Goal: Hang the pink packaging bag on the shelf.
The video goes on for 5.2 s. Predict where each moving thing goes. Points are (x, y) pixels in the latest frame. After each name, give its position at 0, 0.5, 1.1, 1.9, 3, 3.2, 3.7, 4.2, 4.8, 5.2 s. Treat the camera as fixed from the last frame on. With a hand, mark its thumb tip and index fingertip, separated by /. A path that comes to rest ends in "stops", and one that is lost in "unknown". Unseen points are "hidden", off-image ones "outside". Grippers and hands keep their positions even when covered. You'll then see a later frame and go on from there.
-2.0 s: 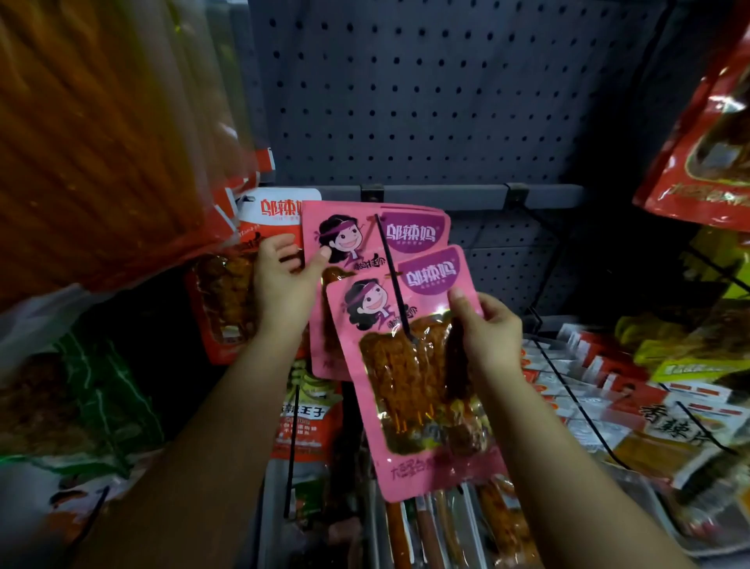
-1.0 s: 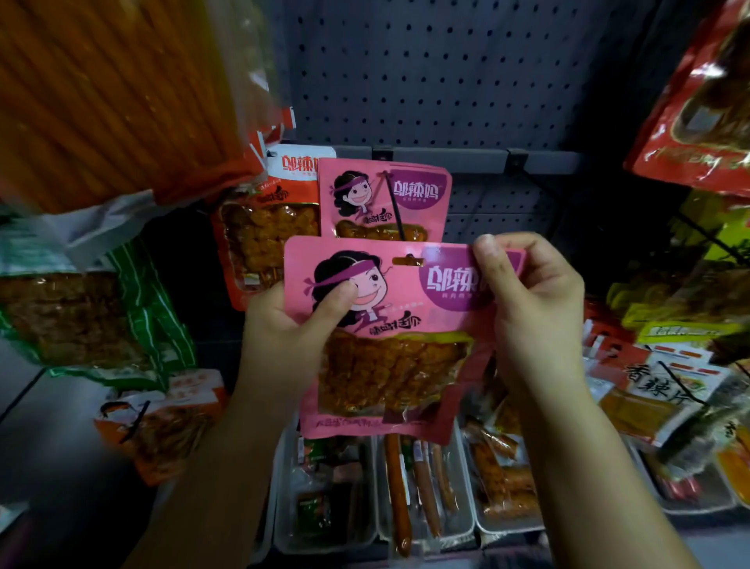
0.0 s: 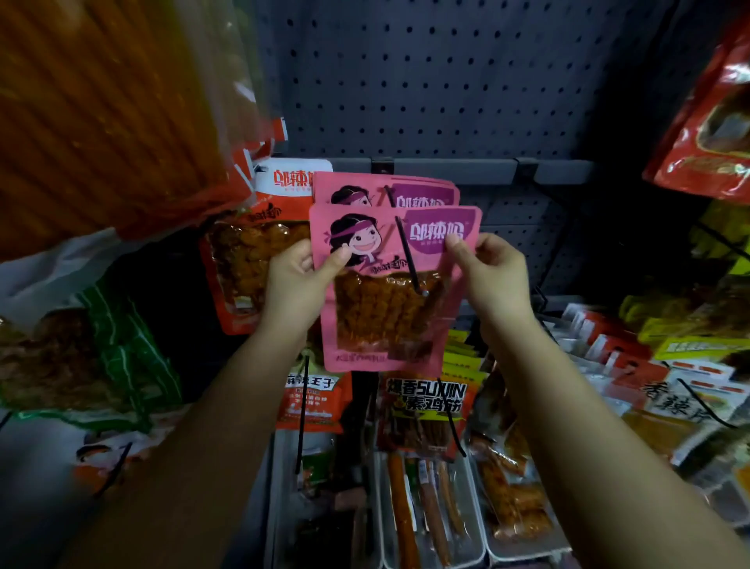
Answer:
pink snack bag: (390, 293) (382, 265) (384, 263) hidden hidden hidden hidden (391, 235) stops
pink snack bag: hidden hidden hidden outside outside outside outside (613, 531) (379, 413) (365, 403)
pink snack bag: hidden hidden hidden outside outside outside outside (648, 537) (474, 456) (465, 453)
left hand: (348, 249)/(349, 244) (339, 222)/(332, 233) (333, 308)/(329, 308) outside outside outside outside (585, 462)/(574, 427) (354, 316)/(368, 314) (352, 303)/(361, 308)
right hand: (448, 234)/(449, 249) (428, 209)/(440, 228) (426, 316)/(427, 325) outside outside outside outside (733, 547)/(686, 487) (527, 466)/(514, 425) (510, 455)/(500, 419)

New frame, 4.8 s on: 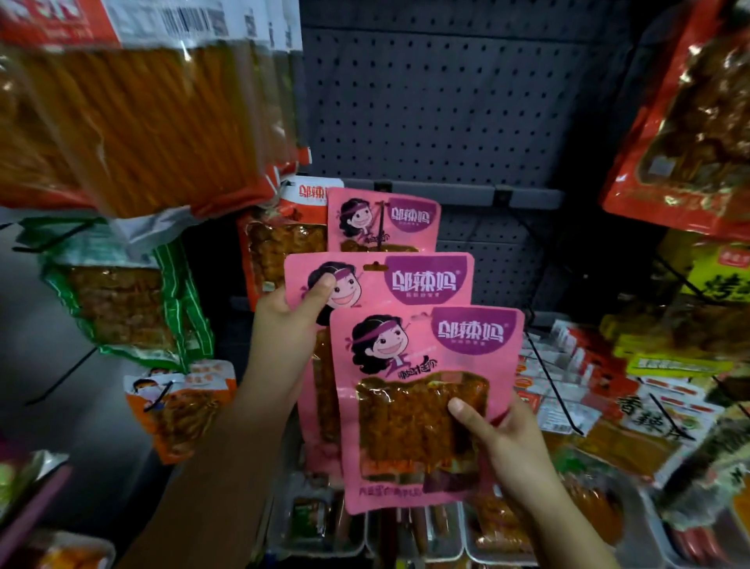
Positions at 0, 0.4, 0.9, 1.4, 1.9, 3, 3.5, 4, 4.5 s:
pink snack bag: (340, 346) (334, 342) (343, 329) (356, 281) (363, 262) (363, 233) (363, 233) (363, 233) hidden
pink snack bag: (422, 408) (414, 406) (412, 385) (405, 333) (404, 318) (350, 340) (352, 345) (365, 285) (371, 268)
left hand: (330, 279)/(340, 279) (331, 272)/(339, 278) (348, 271)/(346, 266) (366, 228)/(358, 229) (351, 232)/(330, 228) (330, 278)/(342, 263) (336, 273)/(341, 268) (339, 286)/(345, 279) (347, 277)/(341, 282)
right hand: (452, 408)/(454, 385) (441, 400)/(445, 381) (436, 377)/(443, 365) (427, 316)/(433, 312) (427, 316)/(428, 316) (420, 275)/(412, 274) (413, 271)/(408, 273) (413, 228)/(414, 236) (413, 242)/(441, 246)

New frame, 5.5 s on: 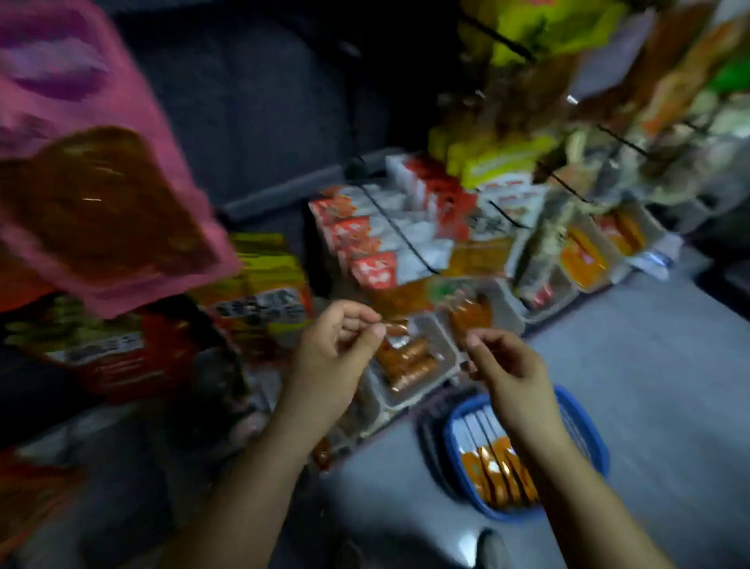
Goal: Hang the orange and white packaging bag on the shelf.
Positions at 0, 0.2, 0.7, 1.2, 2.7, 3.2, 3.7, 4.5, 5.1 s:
orange and white snack bag: (506, 455) (506, 455) (506, 455) (499, 446) (519, 357) (503, 237) (328, 97) (327, 113) (257, 60)
orange and white snack bag: hidden (538, 448) (538, 448) (529, 455) (631, 382) (576, 310) (429, 257) (423, 253) (345, 172)
left hand: (381, 331)/(380, 330) (502, 403)/(512, 397) (510, 454)/(509, 448) (499, 438)/(493, 429) (480, 356)/(495, 346) (361, 244)/(357, 197) (237, 86)/(244, 77) (262, 102)/(264, 94) (210, 25)/(205, 32)
right hand: (464, 341)/(459, 344) (577, 433)/(575, 436) (565, 457)/(565, 459) (530, 450)/(532, 453) (635, 377)/(630, 375) (571, 237)/(552, 216) (445, 184)/(449, 181) (438, 186)/(443, 182) (352, 104)/(356, 102)

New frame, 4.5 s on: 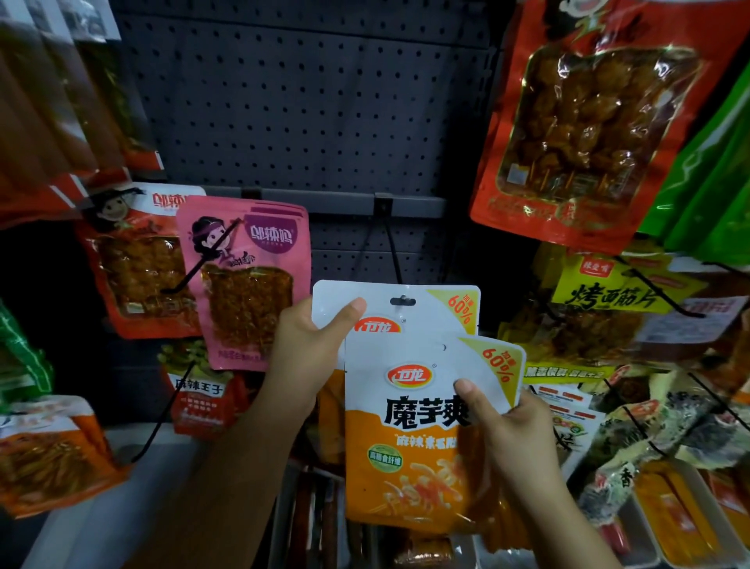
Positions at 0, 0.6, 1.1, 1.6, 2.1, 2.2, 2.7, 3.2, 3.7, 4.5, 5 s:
orange and white snack bag: (381, 326) (373, 260) (378, 256) (374, 262) (374, 262) (374, 262) (374, 262) (374, 262) hidden hidden hidden
orange and white snack bag: (424, 432) (403, 338) (405, 335) (416, 368) (390, 384) (391, 382) (387, 374) (381, 304) (379, 275) (378, 273) (381, 259)
left hand: (356, 298)/(359, 294) (358, 231)/(355, 232) (358, 215)/(349, 218) (367, 274)/(344, 268) (353, 321)/(356, 309) (351, 311)/(356, 294) (354, 305)/(359, 294) (352, 251)/(350, 242) (350, 221)/(336, 220) (339, 310)/(339, 313) (452, 447)/(461, 438)
right hand: (459, 383)/(461, 383) (429, 295)/(431, 296) (424, 294)/(425, 300) (446, 332)/(439, 336) (453, 318)/(444, 324) (460, 303)/(450, 312) (450, 298)/(441, 304) (436, 267)/(433, 287) (424, 234)/(423, 248) (408, 320)/(409, 335) (521, 478)/(520, 472)

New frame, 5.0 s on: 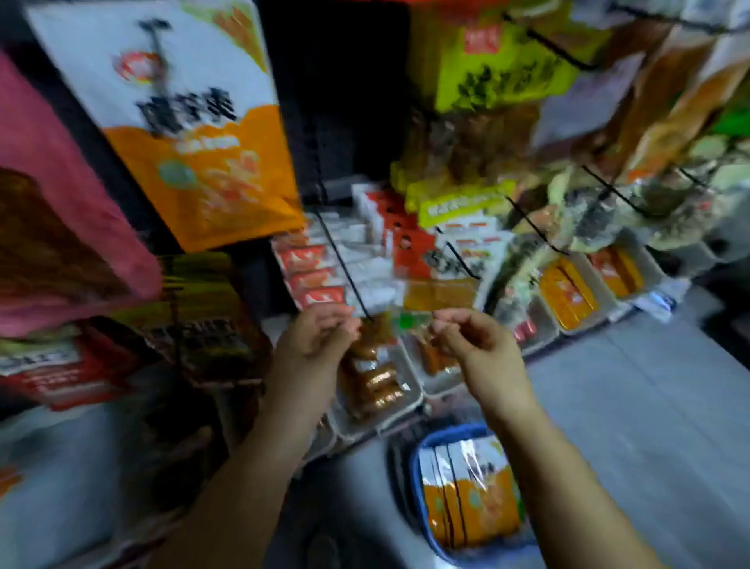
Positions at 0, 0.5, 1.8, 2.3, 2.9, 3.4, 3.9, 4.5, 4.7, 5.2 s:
orange and white snack bag: (451, 495) (451, 495) (460, 449) (393, 399) (176, 276) (113, 228) (168, 211) (177, 108) (179, 96) (192, 124)
orange and white snack bag: (483, 487) (483, 487) (529, 489) (507, 414) (322, 378) (291, 354) (291, 341) (260, 241) (246, 212) (257, 235)
left hand: (354, 325)/(359, 312) (468, 486)/(476, 481) (442, 453)/(446, 450) (328, 375)/(328, 349) (96, 252)/(111, 222) (36, 148)/(30, 137) (101, 169)/(96, 159) (113, 93)/(112, 89) (118, 76)/(116, 75) (136, 108)/(108, 112)
right hand: (435, 326)/(432, 321) (543, 513)/(543, 513) (551, 490)/(547, 489) (542, 366)/(548, 380) (355, 269)/(356, 261) (337, 246)/(337, 258) (320, 240)/(316, 242) (269, 141)/(270, 150) (260, 123)/(256, 124) (273, 172)/(271, 180)

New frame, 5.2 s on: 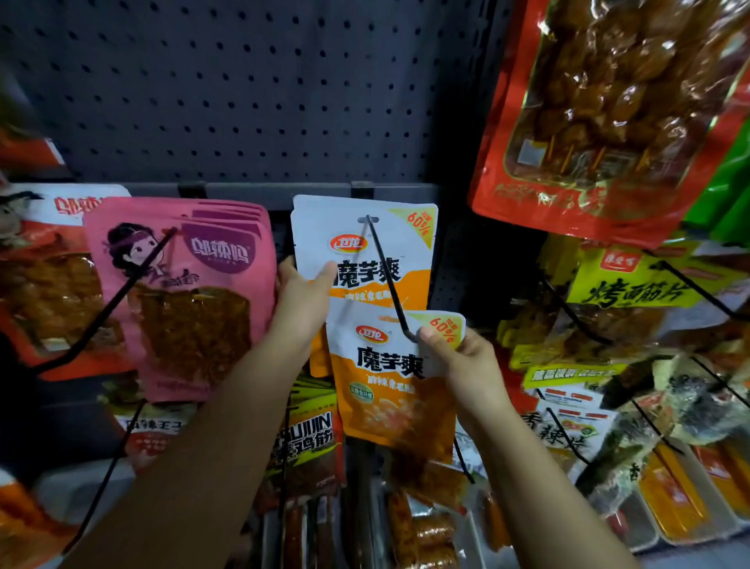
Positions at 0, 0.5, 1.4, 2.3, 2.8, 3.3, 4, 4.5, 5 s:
orange and white snack bag: (393, 375) (409, 454) (393, 440) (365, 298) (365, 287) (366, 287) (405, 360) hidden hidden
left hand: (327, 258)/(301, 252) (349, 372)/(355, 354) (332, 352)/(340, 330) (310, 249)/(302, 247) (329, 295)/(291, 271) (334, 317)/(296, 300) outside outside outside
right hand: (420, 327)/(417, 333) (457, 360)/(445, 354) (457, 325)/(446, 331) (429, 242)/(423, 251) (405, 293)/(428, 281) (399, 323)/(406, 325) outside outside outside

